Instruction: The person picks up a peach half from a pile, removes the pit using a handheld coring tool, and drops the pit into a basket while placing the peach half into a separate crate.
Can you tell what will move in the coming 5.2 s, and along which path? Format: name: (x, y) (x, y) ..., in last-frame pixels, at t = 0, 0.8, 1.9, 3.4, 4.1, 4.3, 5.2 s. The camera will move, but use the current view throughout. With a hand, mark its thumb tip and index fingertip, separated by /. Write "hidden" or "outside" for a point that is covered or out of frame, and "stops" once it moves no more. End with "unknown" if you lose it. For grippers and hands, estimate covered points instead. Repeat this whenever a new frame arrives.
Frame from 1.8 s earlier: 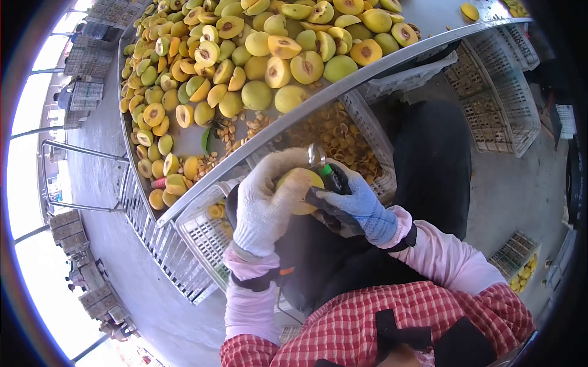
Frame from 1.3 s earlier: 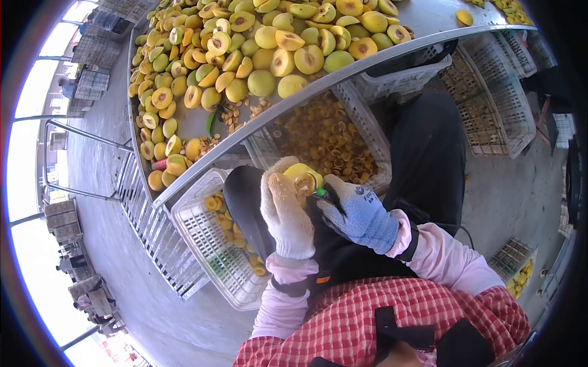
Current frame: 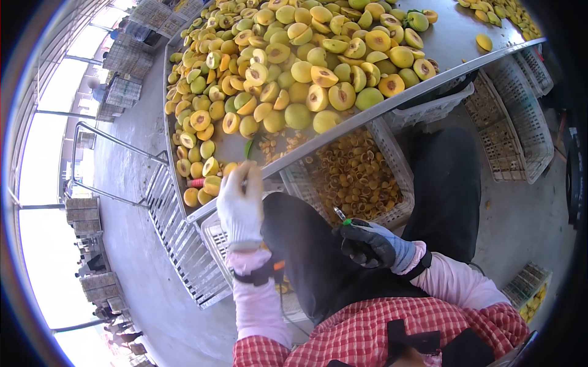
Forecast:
green-handled coring tool: (346, 221) (378, 181) (361, 230) (355, 231) stops
yellow peach half: (274, 121) (297, 145) (357, 221) (341, 220) (348, 221) (350, 222) hidden
left hand: (255, 173)/(246, 170) (293, 136)/(296, 131) (341, 214)/(352, 206) (313, 219)/(333, 203) (332, 202)/(351, 204) (337, 212)/(351, 205) (239, 223)/(230, 217)
right hand: (349, 224)/(340, 234) (374, 191)/(366, 195) (364, 234)/(356, 237) (351, 244)/(350, 230) (354, 233)/(347, 241) (357, 234)/(354, 260) (358, 222)/(352, 250)

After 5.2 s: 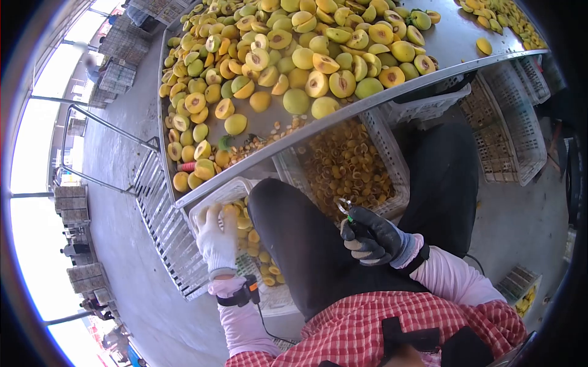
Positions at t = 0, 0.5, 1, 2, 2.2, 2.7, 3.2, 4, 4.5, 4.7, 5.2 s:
green-handled coring tool: (349, 216) (355, 183) (367, 176) (356, 199) (356, 206) (366, 208) (359, 222) (374, 180) (360, 180) (348, 179) (340, 155)
yellow peach half: (235, 124) (235, 124) (235, 124) (344, 188) (346, 193) (360, 195) (354, 202) (352, 195) (225, 229) hidden hidden
orange-yellow peach half: (224, 108) (224, 108) (224, 108) (224, 108) (224, 108) (224, 108) (224, 108) (224, 108) (224, 108) (224, 108) (319, 178)
green leaf: (225, 142) (250, 131) (278, 119) (338, 160) (342, 170) (362, 168) (355, 174) (283, 191) hidden hidden hidden
left hand: (232, 206)/(222, 201) (313, 112)/(301, 114) (290, 133)/(279, 125) (325, 172)/(336, 164) (330, 178)/(340, 170) (351, 181)/(360, 178) (334, 183)/(358, 182) (309, 220)/(305, 206) (227, 193)/(219, 191) (218, 109)/(209, 113) (318, 173)/(305, 145)
right hand: (355, 208)/(349, 236) (363, 183)/(353, 208) (370, 178)/(360, 196) (353, 210)/(352, 194) (353, 217)/(347, 205) (372, 205)/(374, 231) (365, 212)/(369, 240) (356, 202)/(358, 196) (355, 190)/(352, 190) (344, 186)/(344, 191) (332, 169)/(331, 162)

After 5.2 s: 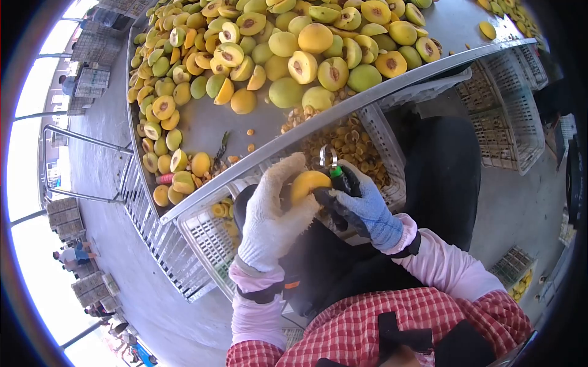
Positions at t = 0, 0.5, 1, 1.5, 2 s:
green-handled coring tool: (334, 170) (334, 238) (346, 254) (351, 236) (343, 198)
orange-yellow peach half: (310, 188) (313, 220) (342, 225) hidden hidden
peach pit with yellow flesh: hidden hidden hidden (342, 225) (338, 190)
left hand: (310, 198)/(292, 160) (281, 230)/(312, 206) (334, 228)/(348, 213) (227, 241)/(224, 235) (256, 99)/(236, 89)
right hand: (327, 190)/(324, 176) (331, 250)/(329, 233) (352, 251)/(351, 286) (356, 228)/(353, 261) (348, 200)/(340, 226)

